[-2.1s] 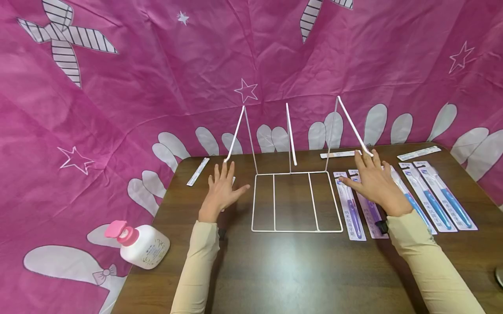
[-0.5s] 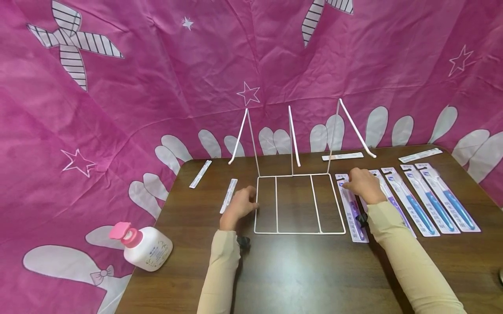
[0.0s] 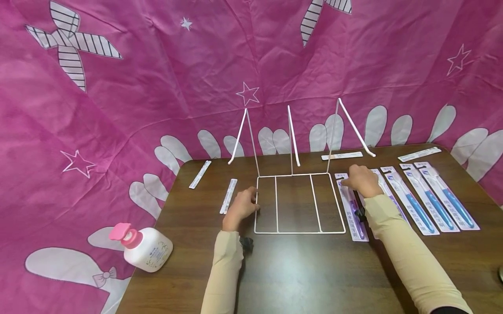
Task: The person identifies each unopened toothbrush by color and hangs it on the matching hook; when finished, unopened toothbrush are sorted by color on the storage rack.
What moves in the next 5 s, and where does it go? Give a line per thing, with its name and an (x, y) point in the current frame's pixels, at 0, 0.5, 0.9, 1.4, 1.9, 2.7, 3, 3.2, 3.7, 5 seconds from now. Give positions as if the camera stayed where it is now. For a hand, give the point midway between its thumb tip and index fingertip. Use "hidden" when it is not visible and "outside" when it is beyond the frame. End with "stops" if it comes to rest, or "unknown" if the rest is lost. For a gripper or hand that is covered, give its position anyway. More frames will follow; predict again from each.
packaged purple toothbrush: (351, 207) (353, 203) (355, 201) (357, 199) (362, 195) (382, 189) (392, 188) (394, 186) (382, 187) (309, 200)
right hand: (346, 183) (349, 180) (353, 179) (356, 175) (363, 170) (388, 165) (399, 164) (403, 166) (395, 173) (305, 186)

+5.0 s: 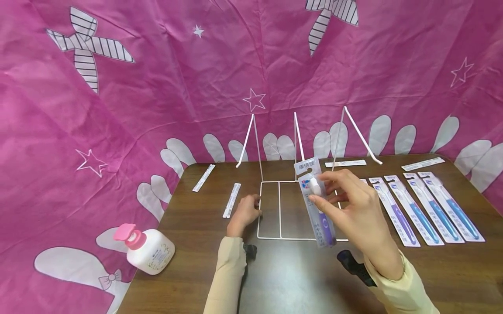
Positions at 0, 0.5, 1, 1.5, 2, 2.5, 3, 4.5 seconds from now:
packaged purple toothbrush: (317, 204) (316, 201) (312, 190) (306, 176) (305, 169) (303, 162) (300, 153) (297, 142)
right hand: (312, 191) (311, 187) (308, 179) (306, 173) (307, 159) (303, 148) (300, 138) (297, 129)

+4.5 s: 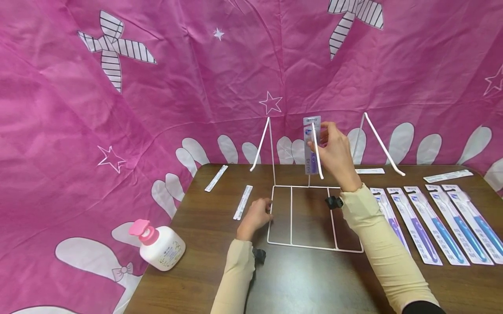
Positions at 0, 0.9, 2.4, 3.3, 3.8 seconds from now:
right hand: (313, 134) (340, 169) (384, 203) (386, 200) (392, 198)

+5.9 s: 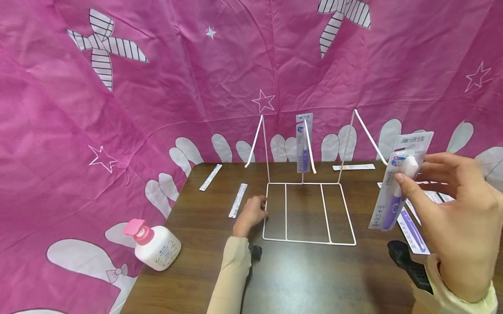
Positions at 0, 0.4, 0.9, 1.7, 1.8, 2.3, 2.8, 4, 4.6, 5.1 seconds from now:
packaged purple toothbrush: (398, 183) (360, 193) (328, 203) (324, 202) (322, 199) (317, 191) (314, 182) (307, 154) stops
right hand: (412, 165) (368, 176) (324, 188) (319, 188) (319, 188) (315, 184) (313, 175) (306, 143) (305, 143) (311, 155)

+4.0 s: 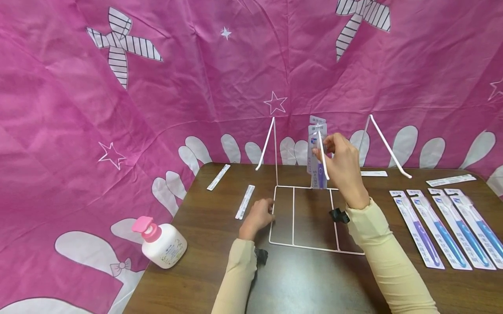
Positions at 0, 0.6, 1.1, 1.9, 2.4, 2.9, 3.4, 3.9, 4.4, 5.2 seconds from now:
packaged purple toothbrush: (417, 229) (417, 229) (417, 229) (417, 229) (417, 229) (417, 229) (416, 228) (417, 225) (420, 218) (427, 205)
right hand: (318, 147) (318, 147) (323, 159) (352, 185) (387, 191) (406, 206) (409, 209) (414, 206) (418, 202) (424, 183)

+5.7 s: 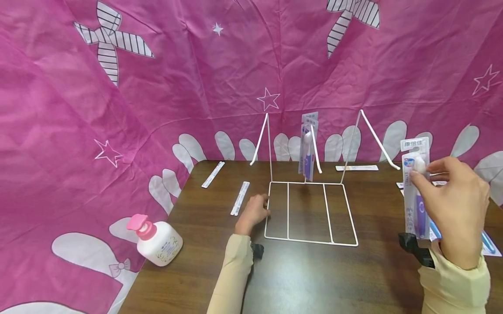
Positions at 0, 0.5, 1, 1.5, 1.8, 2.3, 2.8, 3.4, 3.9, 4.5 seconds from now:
packaged purple toothbrush: (417, 190) (429, 183) (416, 189) (361, 198) (339, 199) (323, 199) (320, 195) (318, 183) (316, 175) (313, 158)
right hand: (423, 170) (438, 168) (429, 172) (367, 184) (342, 182) (327, 187) (324, 185) (321, 173) (320, 162) (314, 145)

